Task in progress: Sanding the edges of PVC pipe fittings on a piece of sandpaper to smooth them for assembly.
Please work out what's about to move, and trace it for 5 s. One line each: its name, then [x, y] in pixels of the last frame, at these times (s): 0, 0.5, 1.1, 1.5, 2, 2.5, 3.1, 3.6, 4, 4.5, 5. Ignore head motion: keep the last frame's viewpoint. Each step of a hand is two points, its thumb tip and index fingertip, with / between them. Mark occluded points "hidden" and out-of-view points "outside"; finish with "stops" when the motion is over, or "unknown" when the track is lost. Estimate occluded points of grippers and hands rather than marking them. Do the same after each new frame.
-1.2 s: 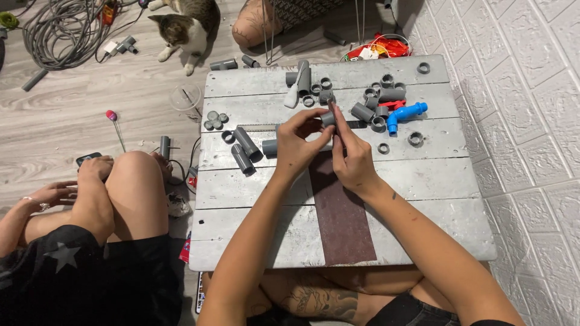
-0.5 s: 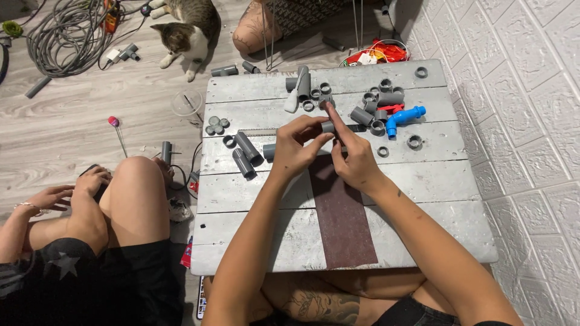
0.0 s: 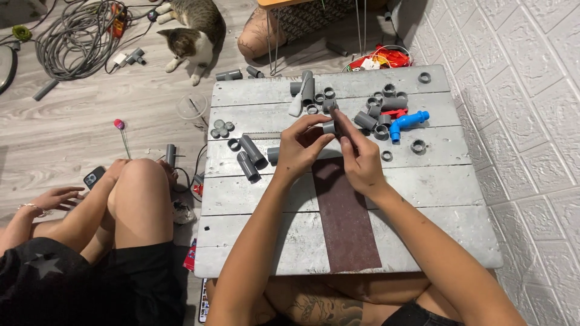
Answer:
right hand: [346, 137]/[341, 112] [347, 130]/[345, 110] [339, 138]/[337, 111] [342, 135]/[334, 107] [339, 135]/[330, 108] [341, 137]/[338, 111] [339, 133]/[337, 110] stops

